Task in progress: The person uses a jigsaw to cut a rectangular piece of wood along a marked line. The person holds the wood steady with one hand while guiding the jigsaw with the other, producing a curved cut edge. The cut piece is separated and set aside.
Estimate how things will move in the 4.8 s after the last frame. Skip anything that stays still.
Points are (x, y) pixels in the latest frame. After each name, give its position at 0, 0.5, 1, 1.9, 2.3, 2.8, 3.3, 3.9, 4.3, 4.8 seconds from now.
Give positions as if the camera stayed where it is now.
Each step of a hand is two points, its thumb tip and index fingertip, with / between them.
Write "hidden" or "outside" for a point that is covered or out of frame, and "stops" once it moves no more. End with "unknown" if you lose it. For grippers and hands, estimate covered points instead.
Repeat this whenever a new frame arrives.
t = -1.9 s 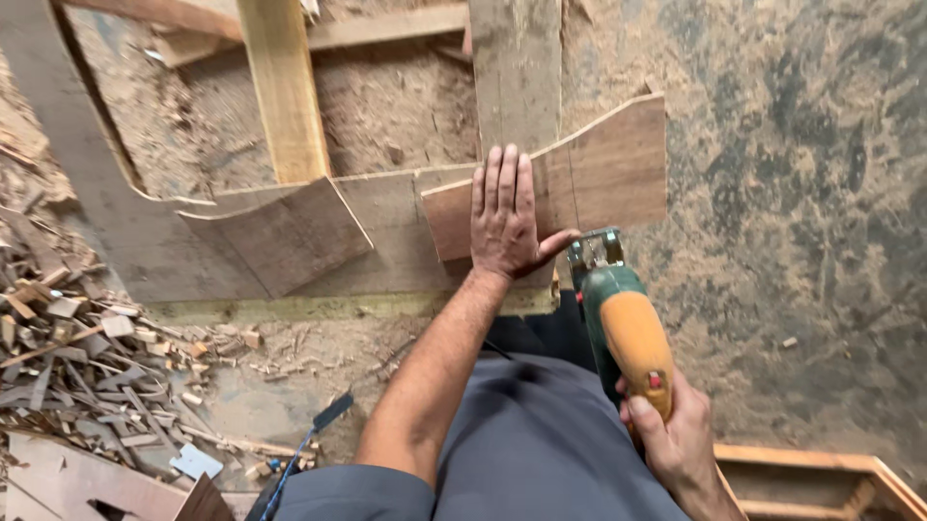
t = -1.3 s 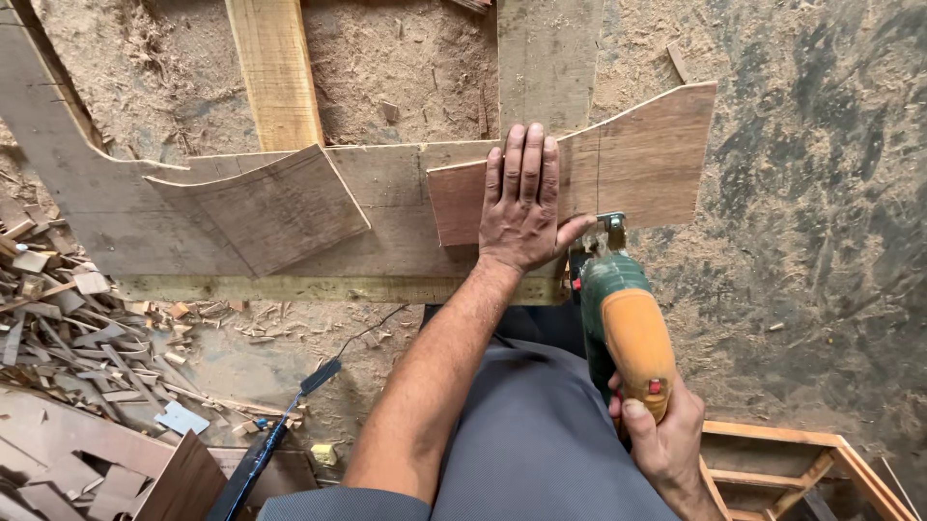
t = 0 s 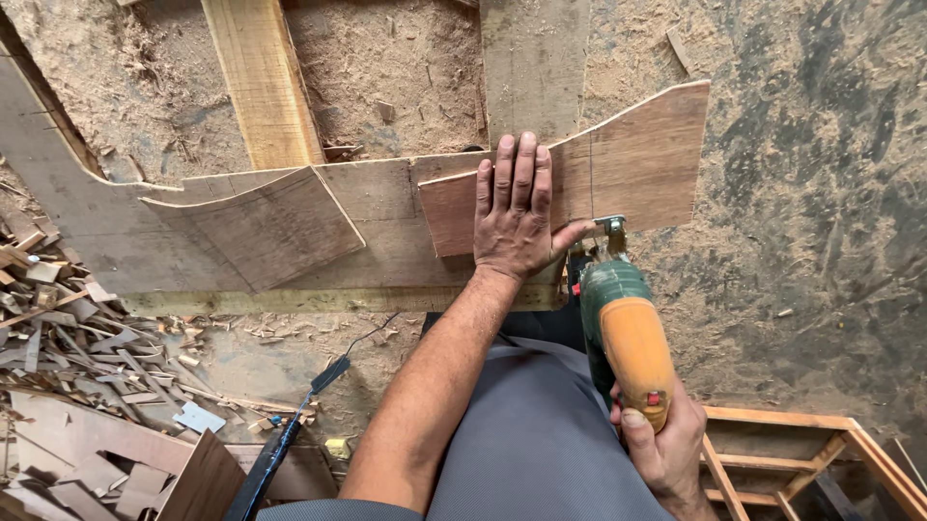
green and orange jigsaw: (623, 327) (624, 325) (625, 323) (625, 315) (627, 309) (629, 308) (633, 301) (636, 295) (638, 299) (640, 285)
left hand: (595, 227)/(543, 150) (592, 224)/(543, 151) (591, 222)/(545, 152) (588, 220)/(546, 150) (588, 220)/(546, 151) (587, 215)/(543, 148) (588, 219)/(545, 150) (581, 210)/(544, 148) stops
right hand: (630, 400)/(625, 383) (631, 396)/(626, 380) (634, 398)/(626, 379) (636, 390)/(628, 370) (638, 387)/(626, 370) (644, 391)/(629, 368) (648, 382)/(630, 370) (653, 379)/(634, 359) (655, 387)/(638, 366) (660, 369)/(638, 349)

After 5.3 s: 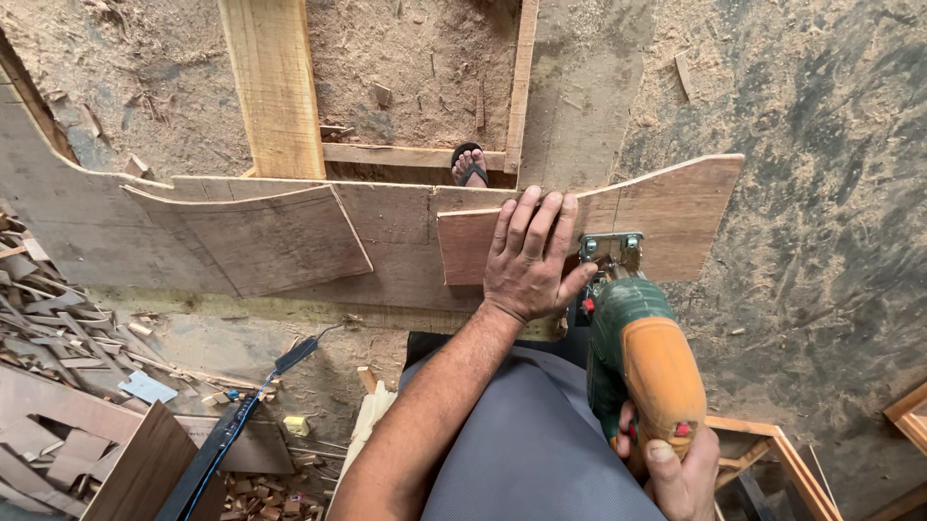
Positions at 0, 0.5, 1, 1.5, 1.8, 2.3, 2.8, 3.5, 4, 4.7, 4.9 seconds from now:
green and orange jigsaw: (645, 346) (644, 346) (636, 359) (634, 352) (633, 350) (632, 348) (630, 345) (627, 338) (627, 332) (625, 326) (622, 325)
left hand: (598, 266)/(570, 200) (598, 269)/(571, 201) (556, 242)/(578, 211) (562, 238)/(574, 203) stops
right hand: (661, 437)/(635, 400) (661, 439)/(635, 400) (648, 451)/(619, 417) (643, 444)/(615, 415) (646, 440)/(616, 411) (644, 438)/(616, 413) (642, 438)/(612, 411) (640, 419)/(619, 388) (642, 409)/(616, 387) (637, 408)/(606, 392) (640, 405)/(608, 394)

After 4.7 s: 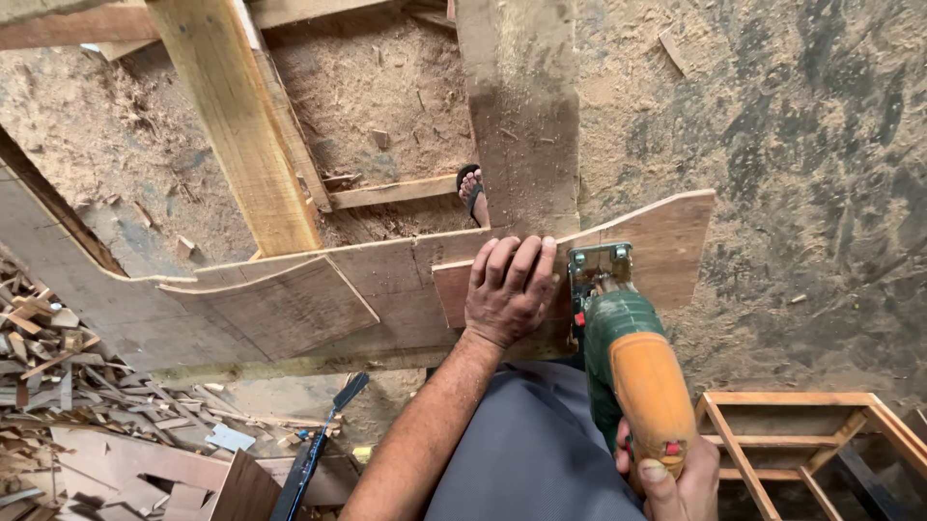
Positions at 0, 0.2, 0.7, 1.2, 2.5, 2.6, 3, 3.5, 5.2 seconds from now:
green and orange jigsaw: (633, 359) (631, 357) (630, 354) (628, 351) (626, 333) (627, 332) (629, 328) (630, 324) hidden
reddish plywood strip: (574, 266) (572, 268) (566, 270) (561, 271) (559, 271) (559, 270) (559, 271) (556, 271) (484, 288)
dark curved plywood piece with pointed tip: (278, 308) (278, 308) (278, 308) (278, 308) (278, 308) (278, 308) (278, 308) (278, 308) (332, 314)
left hand: (553, 274)/(552, 244) (552, 273)/(551, 242) (551, 272)/(550, 240) (551, 269)/(548, 238) (548, 270)/(547, 240) (548, 270)/(548, 240) (548, 272)/(549, 241) (549, 273)/(549, 241) (383, 344)/(316, 280)
right hand: (649, 453)/(628, 424) (652, 449)/(631, 425) (647, 441)/(623, 429) (646, 436)/(624, 420) (648, 422)/(624, 406) (650, 426)/(625, 402) (649, 421)/(624, 404) (647, 413)/(624, 402) unknown

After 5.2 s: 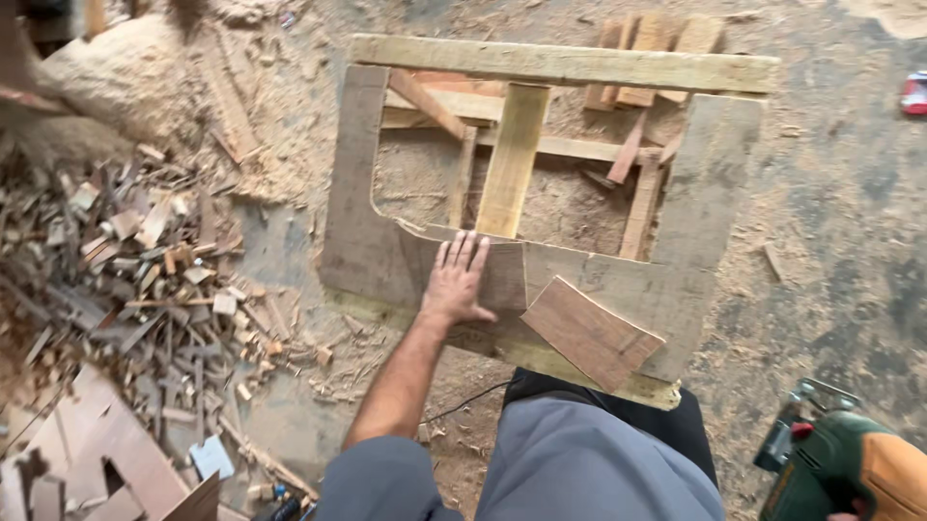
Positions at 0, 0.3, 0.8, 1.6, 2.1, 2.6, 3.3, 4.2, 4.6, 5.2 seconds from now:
green and orange jigsaw: hidden (824, 482) outside (798, 508) (787, 487) (781, 426) (784, 412) (756, 370) stops
reddish plywood strip: (591, 333) (591, 333) (591, 333) (532, 282) (517, 242) stops
dark curved plywood piece with pointed tip: (466, 279) (475, 252) (714, 240) (706, 242) (707, 218) (711, 236) (717, 229) (707, 229) stops
left hand: (496, 322)/(485, 235) (497, 303)/(501, 219) (681, 272)/(769, 280) (544, 347)/(582, 296) (738, 268)/(746, 182) (727, 296)/(762, 207) (743, 257)/(740, 211) (745, 302)/(737, 209) stops

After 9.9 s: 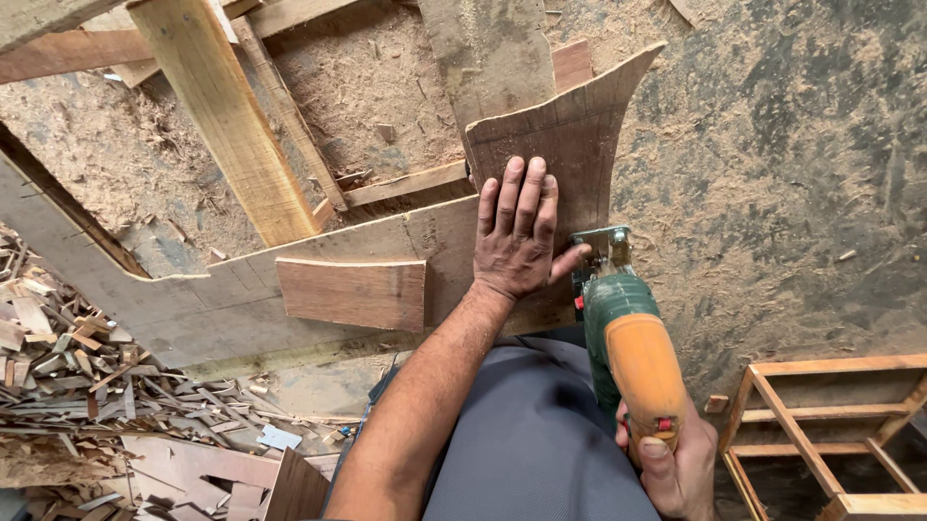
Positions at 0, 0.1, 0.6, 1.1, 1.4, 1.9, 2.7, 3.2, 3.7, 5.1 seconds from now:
green and orange jigsaw: (632, 337) (632, 337) (633, 331) (631, 327) (633, 326) (631, 327) (631, 328) (630, 324) (627, 326) (703, 415)
dark curved plywood piece with pointed tip: (549, 174) (550, 173) (551, 173) (551, 174) (550, 175) (553, 175) (552, 182) (552, 176) (550, 176) (554, 193)
right hand: (654, 432)/(636, 396) (654, 430)/(635, 397) (655, 424)/(638, 390) (655, 417)/(635, 384) (657, 417)/(635, 384) (653, 415)/(630, 383) (656, 406)/(632, 372) (656, 407)/(629, 372) (652, 408)/(623, 380) (740, 462)/(722, 412)

